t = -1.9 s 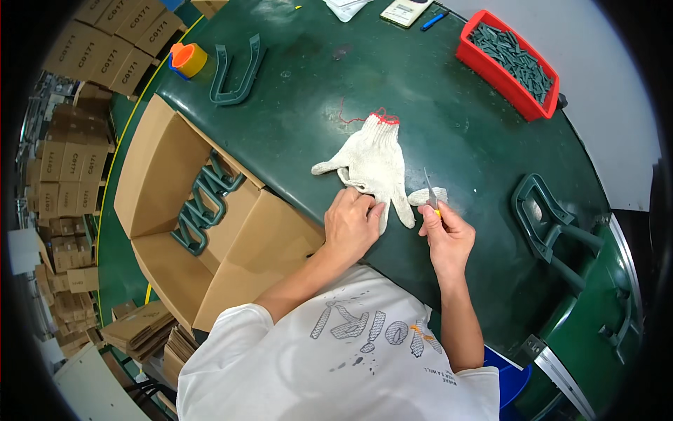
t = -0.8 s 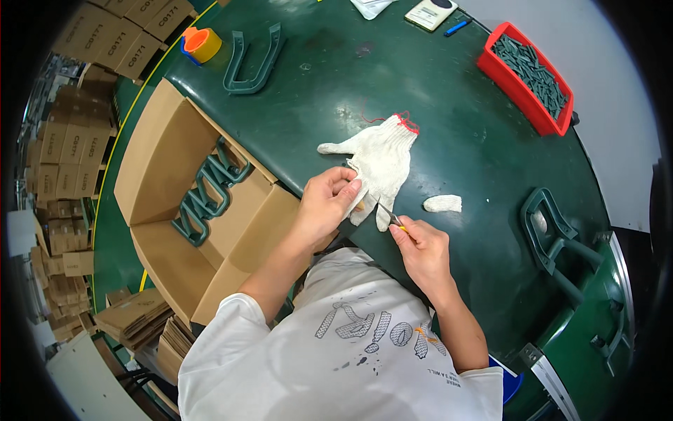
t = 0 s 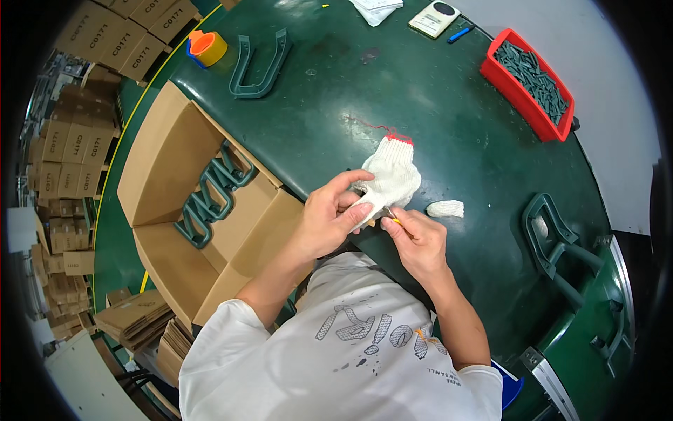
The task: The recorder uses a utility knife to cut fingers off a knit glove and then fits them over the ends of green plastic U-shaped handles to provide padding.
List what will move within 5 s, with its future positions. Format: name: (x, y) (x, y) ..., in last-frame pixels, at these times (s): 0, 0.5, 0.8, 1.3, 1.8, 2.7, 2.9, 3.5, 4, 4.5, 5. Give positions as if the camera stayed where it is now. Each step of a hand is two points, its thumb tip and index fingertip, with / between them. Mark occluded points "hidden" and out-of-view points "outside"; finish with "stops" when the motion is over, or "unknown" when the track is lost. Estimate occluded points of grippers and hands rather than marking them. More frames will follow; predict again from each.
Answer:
white knit glove with red cuff: (390, 177) (395, 188) (388, 189) (382, 189) (388, 193) (393, 195) (392, 197) (395, 195) (397, 191) (400, 191) (388, 184)
yellow utility knife: (395, 220) (396, 225) (395, 226) (396, 232) (395, 233) (395, 234) (396, 238) (402, 234) (404, 230) (402, 235) (406, 239)
left hand: (370, 206)/(368, 179) (374, 212)/(380, 200) (373, 211)/(374, 204) (368, 210)/(369, 204) (370, 213)/(372, 208) (370, 213)/(376, 209) (367, 209)/(374, 203) (373, 204)/(375, 199) (382, 225)/(388, 189) (391, 233)/(400, 206) (388, 214)/(388, 208)
right hand: (387, 221)/(390, 211) (385, 228)/(389, 217) (386, 229)/(389, 218) (387, 232)/(391, 224) (388, 233)/(393, 227) (388, 234)/(393, 229) (390, 236)/(395, 230) (393, 231)/(399, 224) (396, 230)/(402, 222) (395, 236)/(401, 227) (398, 239)/(404, 232)

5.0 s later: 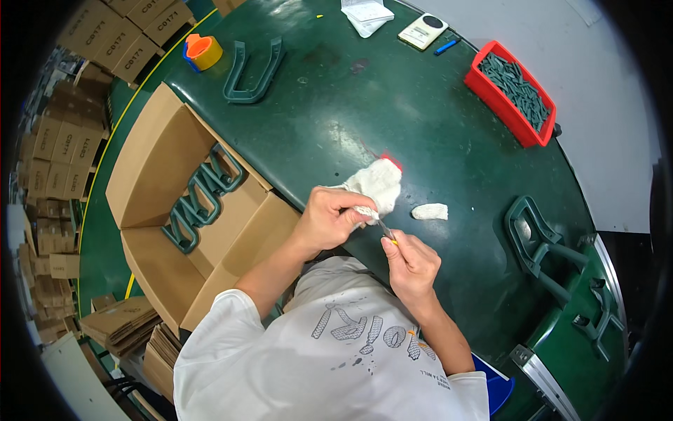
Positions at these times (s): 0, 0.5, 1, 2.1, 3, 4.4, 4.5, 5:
white knit glove with red cuff: (374, 186) (349, 174) (445, 277) hidden hidden hidden hidden hidden
yellow utility knife: (392, 239) (436, 218) (466, 312) (501, 372) (493, 301) stops
white glove finger piece: (365, 213) (338, 197) (393, 270) (410, 243) (412, 240) (423, 244) (425, 243) (437, 222)
left hand: (374, 215)/(374, 210) (339, 207)/(348, 199) (398, 277)/(415, 251) (423, 234)/(424, 233) (413, 239)/(417, 232) (419, 243)/(419, 234) (425, 245)/(425, 237) (429, 227)/(429, 220)
right hand: (385, 240)/(390, 233) (418, 221)/(421, 216) (437, 296)/(448, 287) (511, 359)/(511, 359) (479, 298)/(499, 292) (443, 238)/(441, 232) (440, 249)/(437, 243) (444, 234)/(441, 229)

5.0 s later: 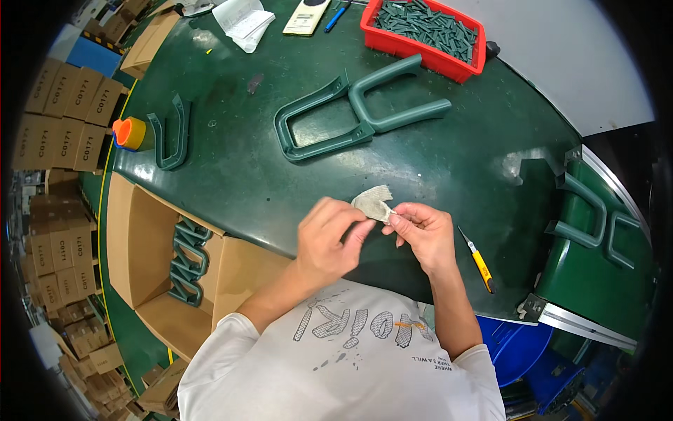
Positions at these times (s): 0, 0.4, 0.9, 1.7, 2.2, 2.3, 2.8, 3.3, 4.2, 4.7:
white glove finger piece: (375, 194) (375, 194) (375, 194) (375, 194) (375, 194) (375, 194) (375, 194) (375, 194) (373, 197) (381, 207)
white glove finger piece: (376, 209) (377, 217) (381, 218) (382, 204) (387, 199) (389, 200) (383, 207) (402, 196) (423, 209) (412, 227)
left hand: (367, 220)/(363, 214) (373, 220)/(372, 221) (378, 227)/(375, 226) (384, 235)/(386, 235) (384, 230)/(381, 229) (384, 220)/(376, 223) (394, 245)/(376, 249) (396, 224)/(393, 218) (355, 200)/(351, 186) (368, 205)/(372, 197)
right hand: (392, 217)/(389, 213) (384, 224)/(388, 217) (383, 229)/(385, 210) (390, 206)/(386, 178) (387, 202)/(390, 176) (390, 203)/(395, 173) (390, 202)/(385, 178) (391, 185)/(391, 168) (415, 198)/(417, 191) (398, 216)/(396, 203)

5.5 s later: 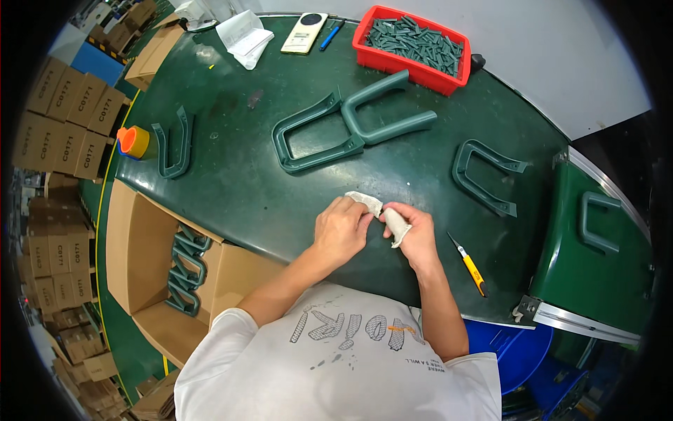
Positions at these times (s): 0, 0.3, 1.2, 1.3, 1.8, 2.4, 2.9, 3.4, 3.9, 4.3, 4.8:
white glove finger piece: (365, 201) (362, 197) (374, 216) (376, 217) (363, 207) (375, 219) (376, 198) (377, 201) (377, 203) stops
white glove finger piece: (396, 226) (422, 220) (389, 229) (387, 231) (385, 226) (381, 230) (393, 216) (392, 220) (391, 217) hidden hidden
left hand: (369, 216)/(364, 213) (380, 211)/(371, 209) (369, 220)/(369, 220) (371, 222)/(372, 222) (369, 227)/(369, 226) (374, 218)/(368, 218) (381, 219)/(370, 213) (377, 219)/(367, 224) (379, 226)/(366, 233) (372, 214)/(366, 213) (378, 219)/(369, 219)
right hand: (388, 213)/(384, 206) (415, 203)/(404, 197) (377, 220)/(378, 210) (379, 217)/(379, 203) (369, 207)/(372, 200) (383, 211)/(377, 196) (373, 202)/(382, 175) (378, 192)/(381, 172) (386, 198)/(394, 199) stops

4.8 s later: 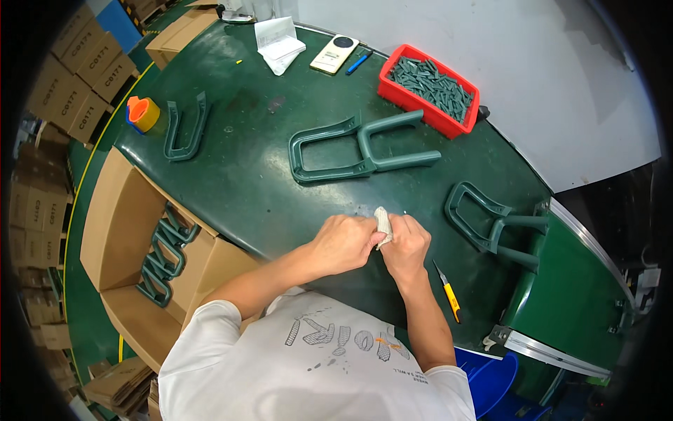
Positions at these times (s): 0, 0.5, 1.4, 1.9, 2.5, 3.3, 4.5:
yellow utility knife: (450, 294) (450, 294) (450, 294) (450, 294) (446, 293) (425, 285) (429, 172)
white glove finger piece: (383, 224) (378, 230) (391, 230) (389, 252) (444, 308) (423, 303) (411, 169)
green U-shaped handle, hollow side showing: (328, 149) (328, 149) (328, 149) (328, 149) (329, 171) (355, 152) (387, 115)
left hand: (375, 238)/(367, 237) (382, 262)/(364, 263) (388, 262)/(380, 260) (372, 245)/(383, 231) (319, 159)/(319, 151) (343, 123)/(336, 147) (387, 117)/(385, 125)
right hand: (384, 224)/(389, 223) (380, 230)/(384, 217) (386, 228)/(393, 222) (378, 241)/(379, 223) (444, 305)/(452, 294) (422, 293)/(430, 283) (410, 150)/(416, 137)

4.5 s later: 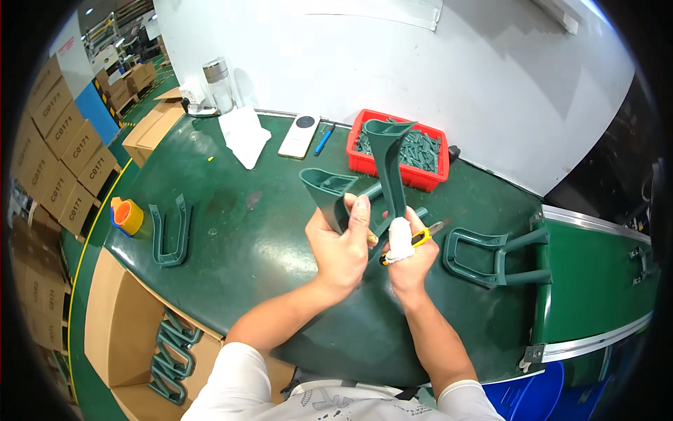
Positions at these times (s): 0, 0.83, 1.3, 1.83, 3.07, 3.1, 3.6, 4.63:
yellow utility knife: (419, 238) (417, 241) (469, 172) (419, 228) (425, 224) (426, 224) (430, 221) (419, 226)
white glove finger piece: (400, 239) (401, 245) (457, 177) (402, 246) (412, 255) (412, 255) (415, 252) (417, 259)
green U-shaped handle, hollow side showing: (363, 195) (370, 186) (344, 179) (354, 205) (350, 125) (351, 125) (356, 127) (318, 129)
left hand: (363, 198)/(363, 207) (358, 193)/(357, 205) (336, 164)/(335, 175) (357, 189)/(360, 158) (358, 215)/(353, 189) (359, 215)/(354, 190) (360, 215)/(358, 191) (343, 211)/(341, 174)
right hand: (394, 221)/(397, 205) (386, 238)/(390, 245) (451, 162)/(448, 156) (393, 226)/(379, 236) (404, 244)/(416, 230) (404, 244)/(416, 229) (409, 240)/(418, 225) (403, 248)/(407, 234)

